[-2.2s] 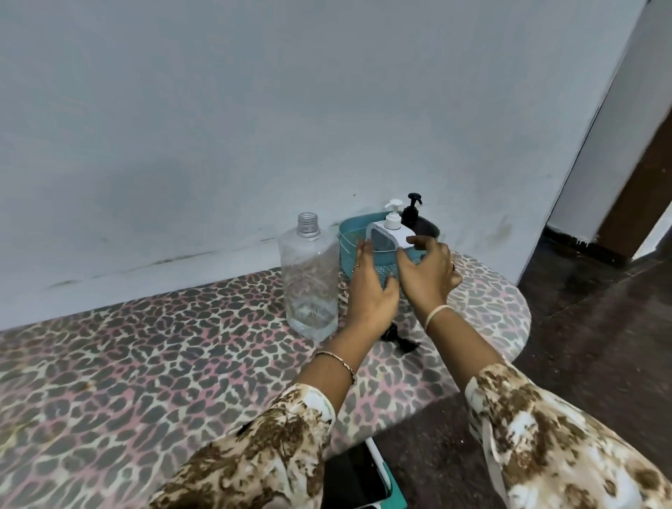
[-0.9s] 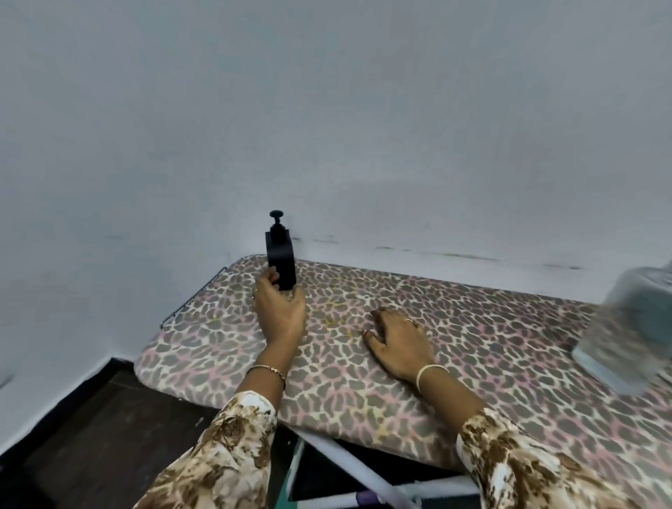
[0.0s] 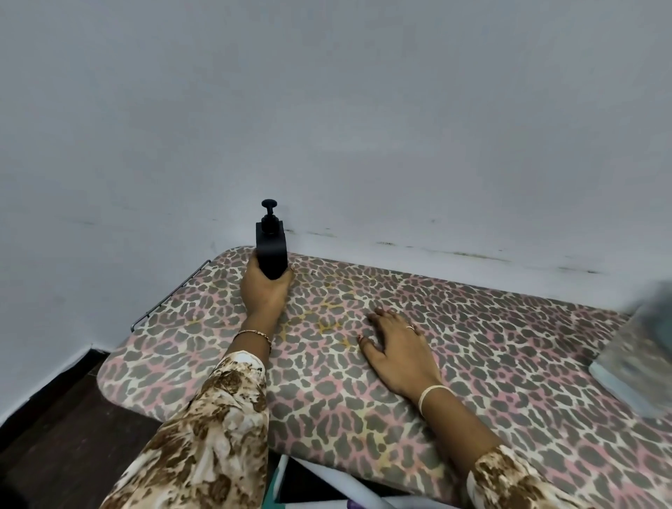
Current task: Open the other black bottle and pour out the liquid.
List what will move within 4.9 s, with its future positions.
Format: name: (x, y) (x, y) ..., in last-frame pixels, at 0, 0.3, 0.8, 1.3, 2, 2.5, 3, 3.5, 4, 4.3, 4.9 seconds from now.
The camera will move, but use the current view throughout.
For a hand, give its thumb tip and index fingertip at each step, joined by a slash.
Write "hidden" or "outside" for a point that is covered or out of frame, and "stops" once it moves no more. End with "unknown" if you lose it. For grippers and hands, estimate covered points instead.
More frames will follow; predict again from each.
black square dispenser bottle: (272, 250) (306, 263) (433, 318) (481, 337) (477, 337) (482, 339) (478, 337) (479, 336) (479, 338) (478, 338) (485, 334)
black pump head: (270, 213) (304, 224) (443, 271) (504, 290) (503, 290) (507, 293) (504, 290) (507, 291) (505, 290) (505, 288) (605, 251)
left hand: (292, 269)/(269, 255) (323, 282)/(303, 267) (452, 350)/(428, 318) (504, 372)/(480, 337) (502, 362)/(482, 331) (502, 366)/(474, 332) (502, 362)/(470, 335) (502, 363)/(470, 333) (502, 363)/(471, 334) (502, 363)/(471, 336) (501, 364)/(471, 330)
right hand: (361, 333)/(369, 308) (371, 332)/(384, 302) (470, 313)/(479, 293) (501, 307)/(509, 290) (483, 295)/(495, 288) (478, 303)/(508, 292) (485, 299)/(507, 289) (487, 304)/(503, 287) (480, 295)/(511, 288) (480, 297)/(496, 279) (562, 252)/(566, 249)

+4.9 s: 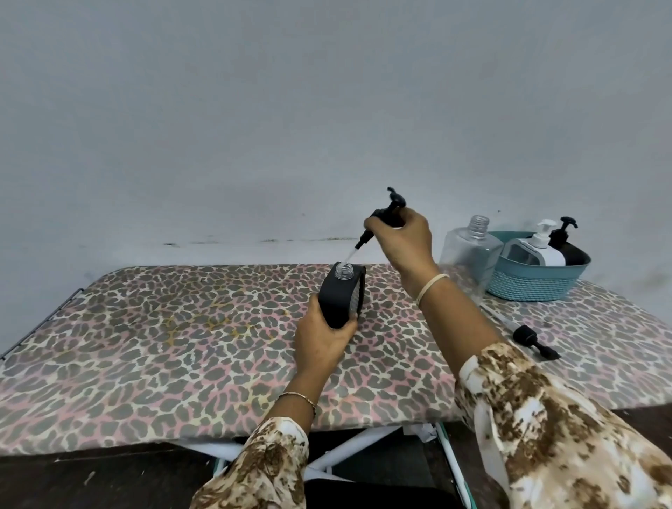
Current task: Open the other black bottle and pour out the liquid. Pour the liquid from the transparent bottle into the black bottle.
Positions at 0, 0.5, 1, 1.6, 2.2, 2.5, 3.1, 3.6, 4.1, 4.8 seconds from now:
black pump head: (387, 214) (431, 279) (425, 321) stops
large transparent bottle: (468, 262) (468, 262) (468, 262) (468, 262) (465, 272) (444, 249) (430, 269) (428, 272) (430, 266) (430, 261)
left hand: (355, 315)/(333, 295) (356, 312)/(335, 294) (370, 312)/(349, 294) (370, 314)/(346, 295) (367, 315)/(347, 297) (369, 317)/(345, 295) (367, 317)/(347, 299) stops
right hand: (366, 220)/(370, 218) (416, 283)/(431, 271) (412, 326)/(425, 312) (435, 281)/(516, 263) (436, 273)/(464, 256) (422, 258)/(446, 232) (432, 283)/(418, 242) (438, 284)/(416, 247) (442, 272)/(416, 241) (440, 268)/(414, 237)

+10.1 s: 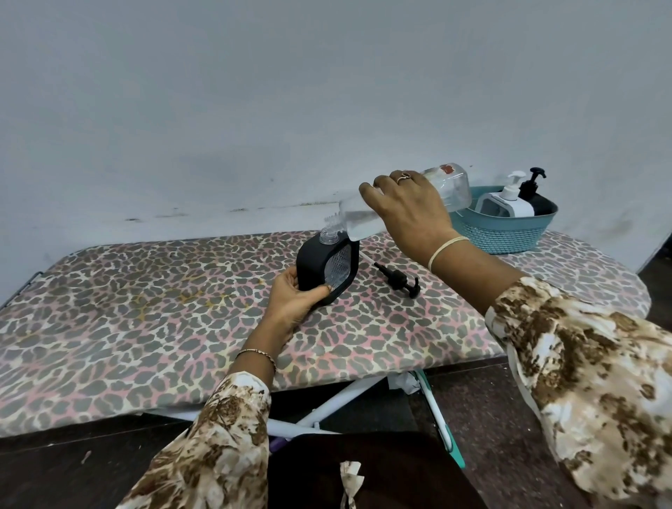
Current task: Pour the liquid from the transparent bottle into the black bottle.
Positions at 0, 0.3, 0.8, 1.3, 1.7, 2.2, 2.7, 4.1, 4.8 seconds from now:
large transparent bottle: (399, 202) (398, 200) (395, 197) (393, 191) (392, 186) (389, 177) (383, 170) (353, 158) (390, 207)
left hand: (331, 291)/(321, 272) (331, 291)/(320, 271) (330, 292)/(320, 272) (330, 290)/(317, 269) (330, 290)/(317, 269) (329, 291)/(316, 269) (330, 291)/(318, 270) (332, 289)/(316, 267) (331, 287)/(308, 262)
right hand: (403, 209)/(374, 185) (401, 207)/(374, 185) (399, 205)/(373, 187) (394, 195)/(366, 181) (391, 192)/(366, 182) (386, 184)/(362, 183) (374, 175)/(356, 178) (352, 161)/(344, 175) (386, 231)/(389, 190)

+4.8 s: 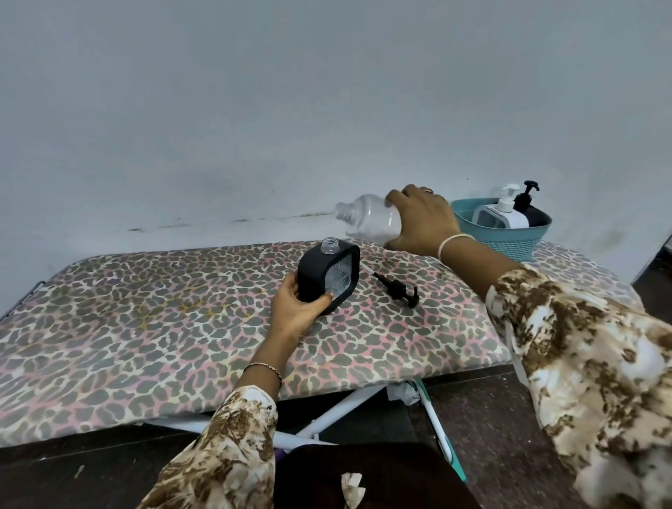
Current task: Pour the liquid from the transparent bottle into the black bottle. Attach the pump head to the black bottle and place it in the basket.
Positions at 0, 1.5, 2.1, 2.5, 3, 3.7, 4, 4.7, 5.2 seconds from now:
black pump head: (398, 290) (399, 290) (416, 281) (423, 212) (362, 181) (335, 236) stops
large transparent bottle: (391, 219) (420, 233) stops
right hand: (386, 242)/(388, 202) (394, 298)/(423, 292) (410, 286)/(422, 278) (424, 208)/(432, 205) (363, 175)/(366, 175) (333, 237)/(333, 231) (325, 244)/(342, 234) (328, 238)/(331, 229) (340, 240)/(339, 237)

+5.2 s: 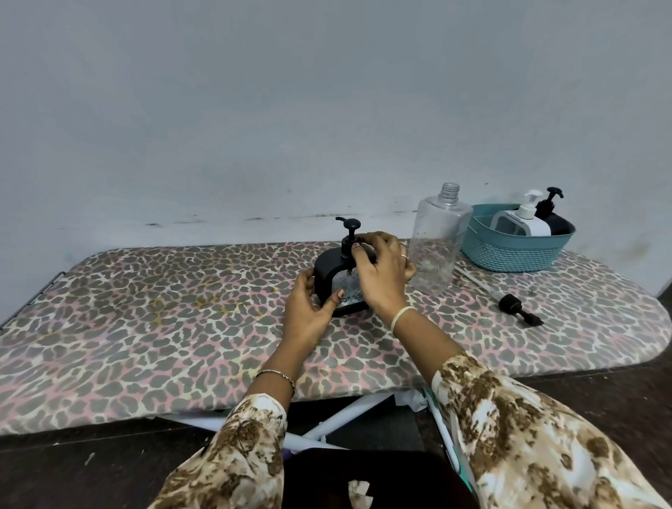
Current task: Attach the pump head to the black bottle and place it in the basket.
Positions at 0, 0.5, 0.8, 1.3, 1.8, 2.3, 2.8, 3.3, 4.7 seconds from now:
black square dispenser bottle: (345, 280) (345, 280) (344, 281) (344, 280) (344, 282) (344, 281) (345, 282) (360, 288) (532, 188)
black pump head: (351, 238) (352, 238) (353, 239) (352, 238) (353, 239) (352, 238) (352, 237) (363, 243) (550, 143)
left hand: (341, 292)/(317, 269) (342, 292)/(318, 269) (343, 292)/(317, 269) (343, 293)/(318, 270) (343, 294)/(319, 270) (343, 292)/(317, 270) (345, 291)/(318, 272) (351, 300)/(326, 275) (527, 247)/(501, 222)
right hand: (356, 242)/(355, 239) (343, 242)/(362, 238) (343, 244)/(360, 239) (342, 240)/(360, 243) (339, 239)/(360, 244) (344, 240)/(355, 241) (343, 239)/(357, 244) (353, 266)/(359, 249) (530, 164)/(544, 161)

